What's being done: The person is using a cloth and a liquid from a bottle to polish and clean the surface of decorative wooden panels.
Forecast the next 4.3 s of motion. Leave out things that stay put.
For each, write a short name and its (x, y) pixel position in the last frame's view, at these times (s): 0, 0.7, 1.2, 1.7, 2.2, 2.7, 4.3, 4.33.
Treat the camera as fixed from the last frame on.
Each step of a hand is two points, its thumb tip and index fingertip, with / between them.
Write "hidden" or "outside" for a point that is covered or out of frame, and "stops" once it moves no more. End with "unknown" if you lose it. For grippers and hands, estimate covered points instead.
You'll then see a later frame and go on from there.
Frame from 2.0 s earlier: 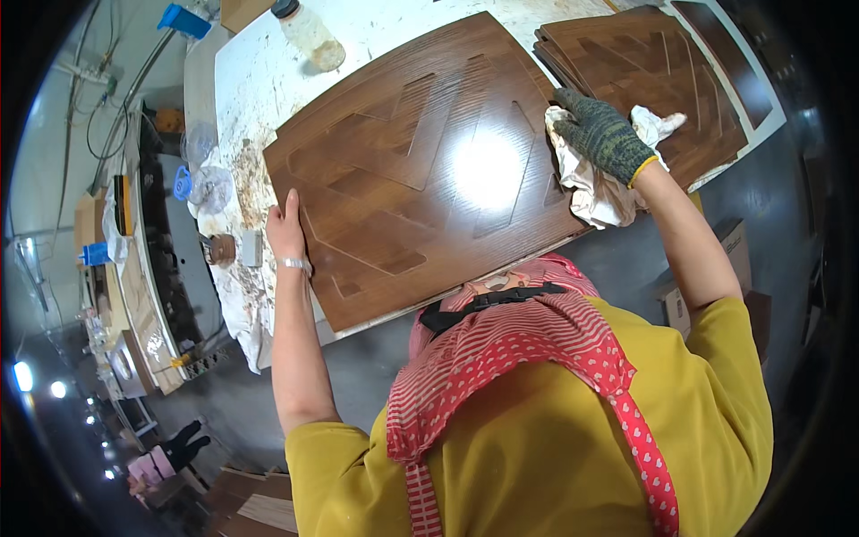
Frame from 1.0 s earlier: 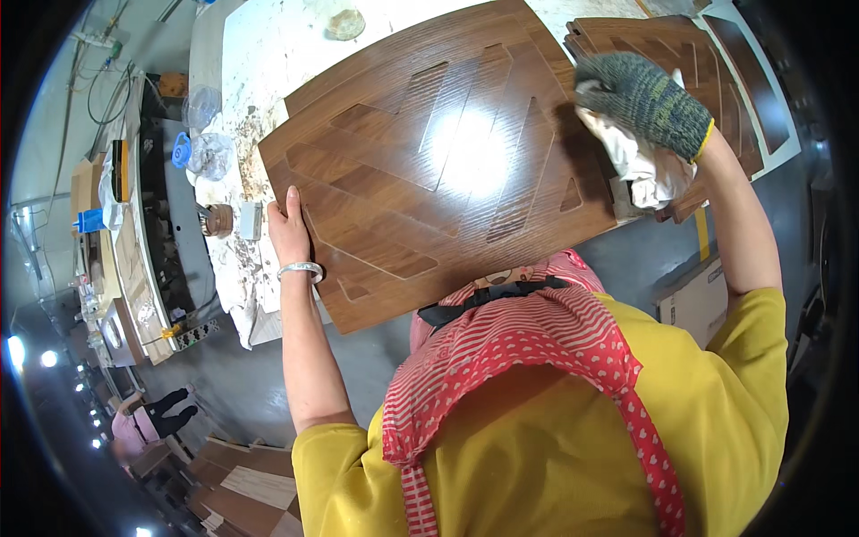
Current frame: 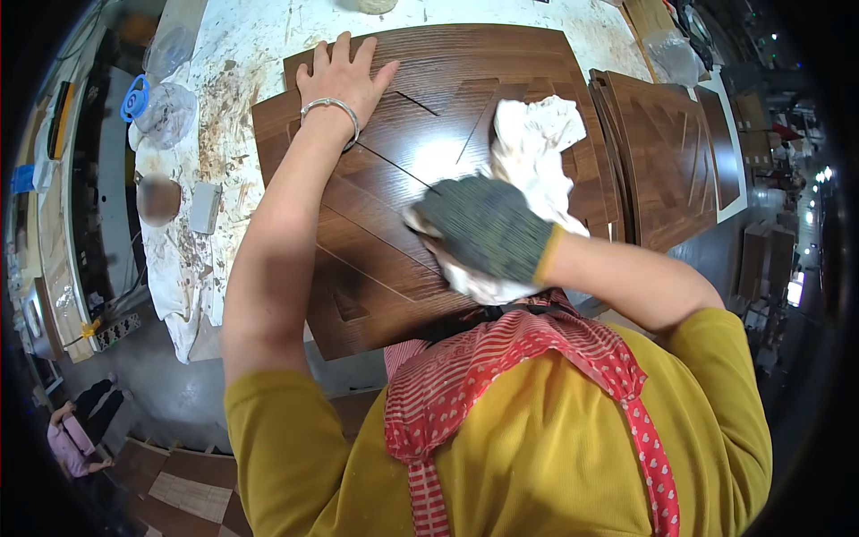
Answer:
stained white cloth: (523, 188) (535, 188) (524, 191) (548, 190) (545, 184) (581, 197) (570, 206) (571, 206)
left hand: (391, 66)/(366, 37) (398, 60)/(375, 29) (395, 60)/(372, 30) (393, 62)/(372, 33) (390, 61)/(369, 33) (366, 67)/(356, 35) (444, 240)/(435, 225) (446, 241)/(436, 225)
right hand: (443, 240)/(431, 221) (464, 246)/(459, 234) (418, 223)/(413, 211) (481, 251)/(475, 239) (480, 259)/(474, 253) (550, 139)/(550, 128) (537, 150)/(529, 128) (538, 149)/(530, 127)

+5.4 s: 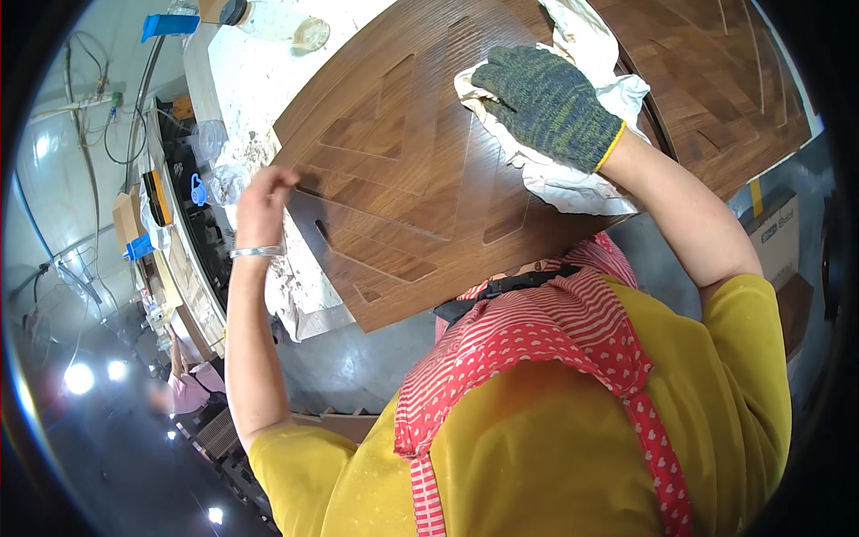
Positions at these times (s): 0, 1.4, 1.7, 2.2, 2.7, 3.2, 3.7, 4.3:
stained white cloth: (564, 148) (463, 123) (516, 126) (592, 137) stops
left hand: (289, 190)/(297, 185) (313, 141)/(304, 119) (315, 152)/(309, 129) (435, 213)/(421, 206) (442, 216)/(423, 205) (436, 218)/(417, 206) (449, 220)/(429, 209) (431, 215)/(412, 206)
right hand: (486, 108)/(477, 86) (463, 238)/(447, 224) (505, 123)/(486, 109) (554, 119)/(543, 95) (546, 118)/(537, 94) (541, 115)/(537, 90) (540, 114)/(535, 91) (548, 118)/(542, 94)

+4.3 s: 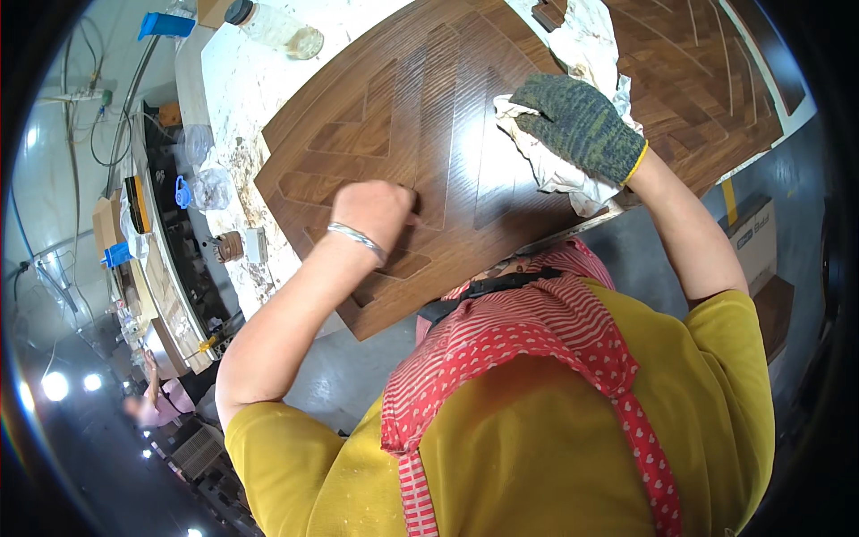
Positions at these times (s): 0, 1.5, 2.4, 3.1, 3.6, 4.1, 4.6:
brown wooden panel with chevron grooves: (424, 161) (359, 108) (389, 155) (402, 141) (415, 138) (661, 95) (652, 68)
stained white cloth: (564, 141) (566, 91) (548, 55) (650, 111) (671, 124) (807, 168) (790, 114)
left hand: (415, 219)/(396, 211) (215, 257)/(214, 250) (278, 247)/(266, 214) (277, 254)/(262, 220) (245, 245)/(247, 212) (489, 73)/(500, 63) (556, 56)/(551, 46)
right hand: (528, 124)/(522, 103) (577, 55)/(557, 13) (445, 140)/(430, 114) (600, 40)/(589, 30) (623, 46)/(614, 38) (792, 100)/(784, 87) unknown

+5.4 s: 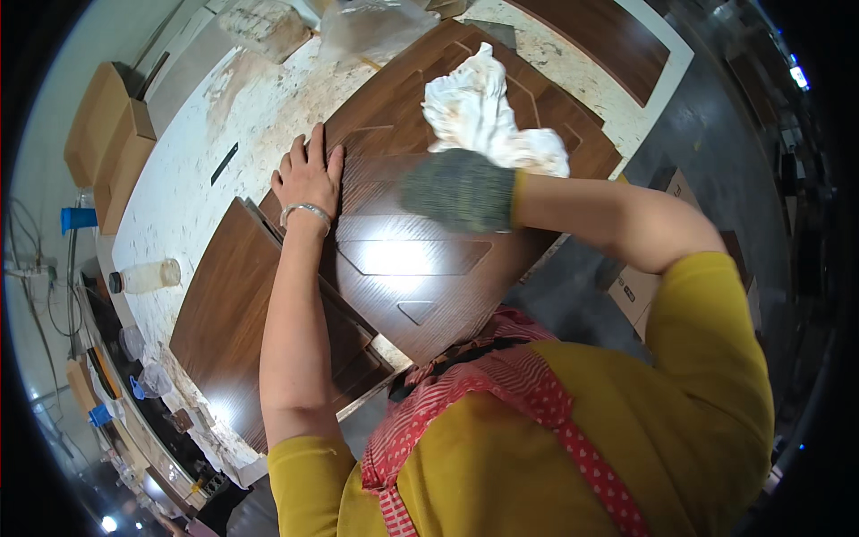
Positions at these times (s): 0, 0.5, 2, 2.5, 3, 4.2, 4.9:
stained white cloth: (483, 128) (456, 121) (493, 128) (414, 128) (497, 122) (513, 128) (500, 136)
left hand: (337, 152)/(315, 128) (337, 152)/(316, 130) (298, 152)/(293, 163) (299, 147)/(298, 162) (296, 150)/(298, 165) (374, 132)/(349, 100) (381, 128)/(354, 100)
right hand: (436, 204)/(424, 198) (425, 208)/(415, 205) (428, 197)/(434, 195) (366, 208)/(368, 206) (481, 193)/(479, 183) (468, 202)/(455, 192) (449, 205)/(432, 198)

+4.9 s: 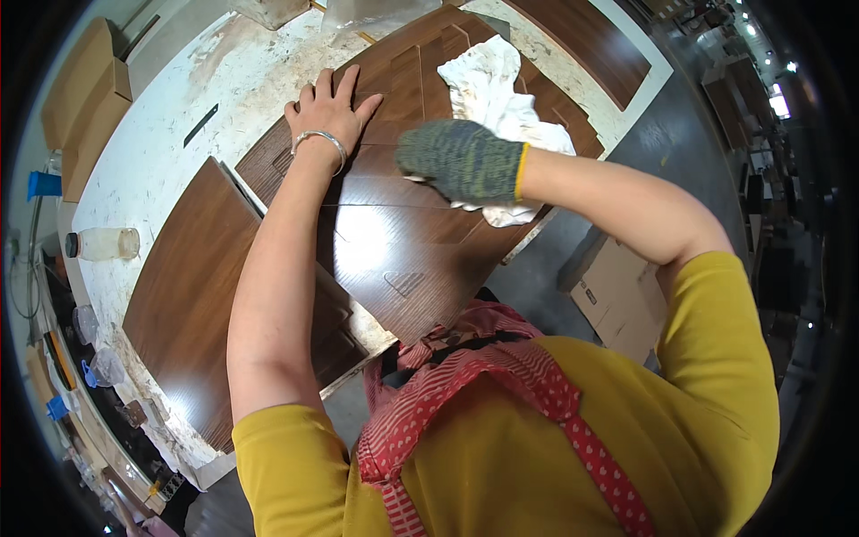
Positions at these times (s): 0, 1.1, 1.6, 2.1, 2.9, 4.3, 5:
brown wooden panel with chevron grooves: (416, 181) (451, 158) (438, 153) (424, 147) (463, 139) (438, 184) (438, 170)
stained white cloth: (497, 114) (505, 116) (581, 121) (567, 137) (504, 65) (374, 108) (388, 124)
left hand: (374, 98)/(349, 68) (357, 109)/(338, 75) (364, 105)/(343, 72) (363, 106)/(342, 74) (363, 116)/(349, 82) (267, 217)/(231, 213) (281, 206)/(248, 204)
right hand: (439, 177)/(421, 169) (420, 156)/(405, 141) (567, 118)/(559, 108) (493, 166)/(470, 153) (481, 125)/(467, 121) (326, 177)/(318, 178) (351, 211)/(337, 210)

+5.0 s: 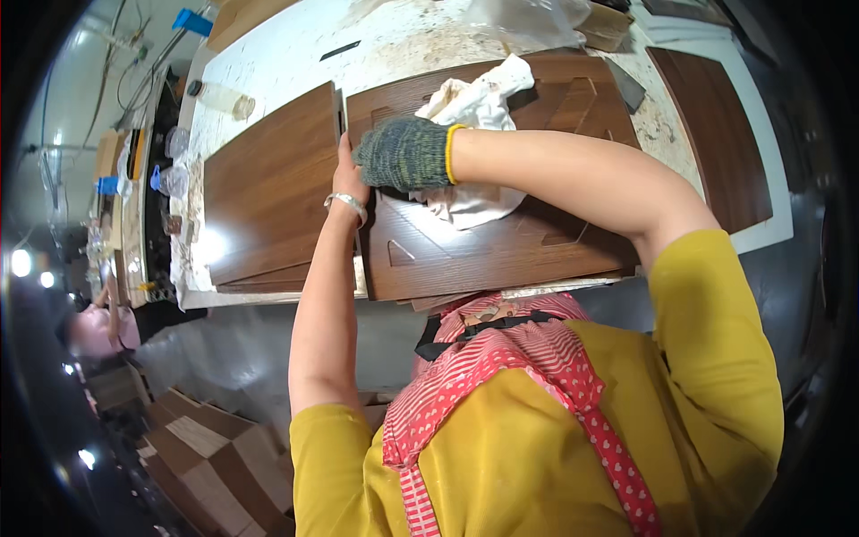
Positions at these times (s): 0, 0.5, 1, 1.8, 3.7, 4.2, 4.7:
brown wooden panel with chevron grooves: (497, 188) (477, 178) (473, 180) (503, 167) (400, 162) stops
stained white cloth: (470, 128) (485, 127) (509, 164) (483, 251) (251, 157) (226, 184) (319, 148)
left hand: (367, 147)/(347, 132) (369, 135)/(349, 124) (373, 134)/(352, 125) (378, 136)/(362, 128) (224, 210)/(221, 194) (208, 163)/(213, 150) (241, 147)/(240, 141)
right hand: (403, 180)/(393, 174) (483, 218)/(471, 216) (499, 245)/(482, 237) (459, 272)/(453, 244) (232, 177)/(220, 167) (213, 212)/(214, 204) (292, 130)/(285, 111)

